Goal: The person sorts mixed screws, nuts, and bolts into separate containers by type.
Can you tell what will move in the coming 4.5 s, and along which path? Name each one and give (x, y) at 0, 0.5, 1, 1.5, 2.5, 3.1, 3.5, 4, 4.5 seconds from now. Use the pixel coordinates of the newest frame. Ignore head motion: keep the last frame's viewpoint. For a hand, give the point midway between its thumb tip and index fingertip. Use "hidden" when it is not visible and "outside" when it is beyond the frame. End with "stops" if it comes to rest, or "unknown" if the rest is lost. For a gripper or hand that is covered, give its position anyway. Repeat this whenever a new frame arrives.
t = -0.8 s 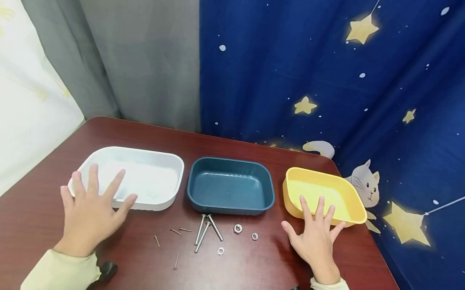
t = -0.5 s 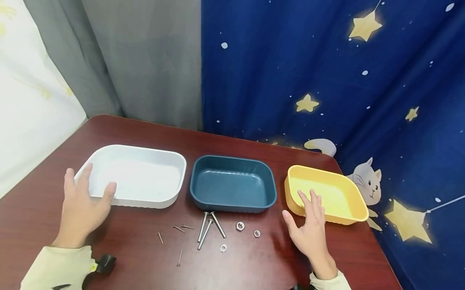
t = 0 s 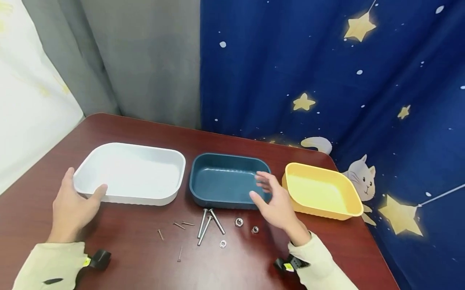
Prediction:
small thin screw: (161, 234) (161, 234) (161, 234) (161, 234) hidden hidden hidden (155, 181) hidden
right hand: (249, 184) (207, 187) (172, 207) (152, 224) (156, 233) (144, 217) (140, 198) (158, 171) (164, 169)

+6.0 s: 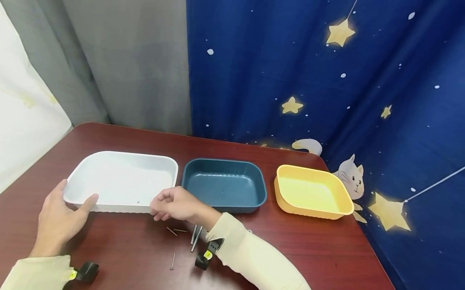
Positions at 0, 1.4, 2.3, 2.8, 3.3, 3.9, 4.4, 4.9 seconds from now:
small thin screw: (172, 231) hidden hidden hidden (156, 199) (157, 192) (157, 186) (137, 197)
right hand: (145, 209) (165, 230) (154, 223) (146, 223) (141, 205) (146, 181) (148, 175) (148, 175)

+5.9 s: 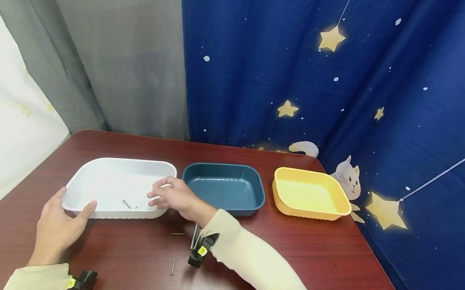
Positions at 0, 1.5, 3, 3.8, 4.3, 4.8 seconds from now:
small thin screw: (173, 267) (171, 269) (151, 250) (157, 223) (160, 208) (160, 190)
right hand: (146, 191) (164, 265) (147, 252) (146, 225) (150, 200) (157, 178)

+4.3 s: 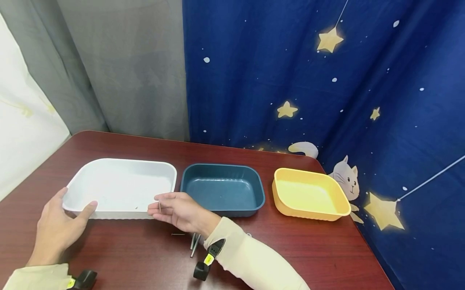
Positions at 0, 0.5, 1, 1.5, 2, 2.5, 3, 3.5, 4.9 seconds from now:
small thin screw: (159, 207) (158, 188) (155, 187) (143, 185) stops
left hand: (70, 195) (73, 189) (72, 189) (72, 188) (73, 188) (74, 180) (118, 172) (165, 188) (185, 206)
right hand: (150, 199) (157, 178) (158, 178) (157, 177) (161, 174) (172, 179) (183, 192) (192, 216) (204, 226)

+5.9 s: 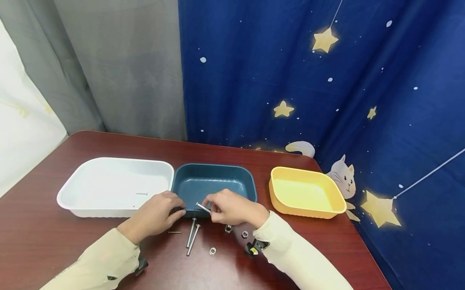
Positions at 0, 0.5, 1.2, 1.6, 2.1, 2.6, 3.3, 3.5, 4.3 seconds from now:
long silver bolt: (206, 209) (207, 193) (212, 192) (211, 187) (210, 189) (213, 186) stops
right hand: (203, 211) (205, 194) (208, 192) (210, 189) (211, 189) (207, 183) (206, 197) (204, 206) (191, 240)

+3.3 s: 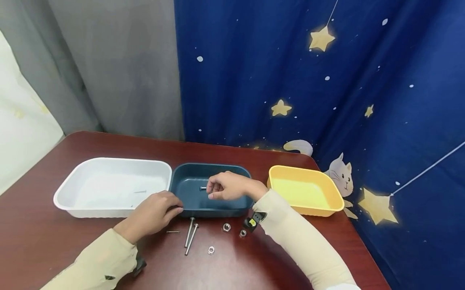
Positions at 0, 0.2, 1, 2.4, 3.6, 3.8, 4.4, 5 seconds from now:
long silver bolt: (191, 240) (191, 240) (191, 241) (196, 242) (198, 216) (202, 210) (205, 194) (208, 184)
right hand: (204, 196) (202, 206) (190, 240) (197, 244) (192, 219) (195, 212) (199, 198) (202, 188)

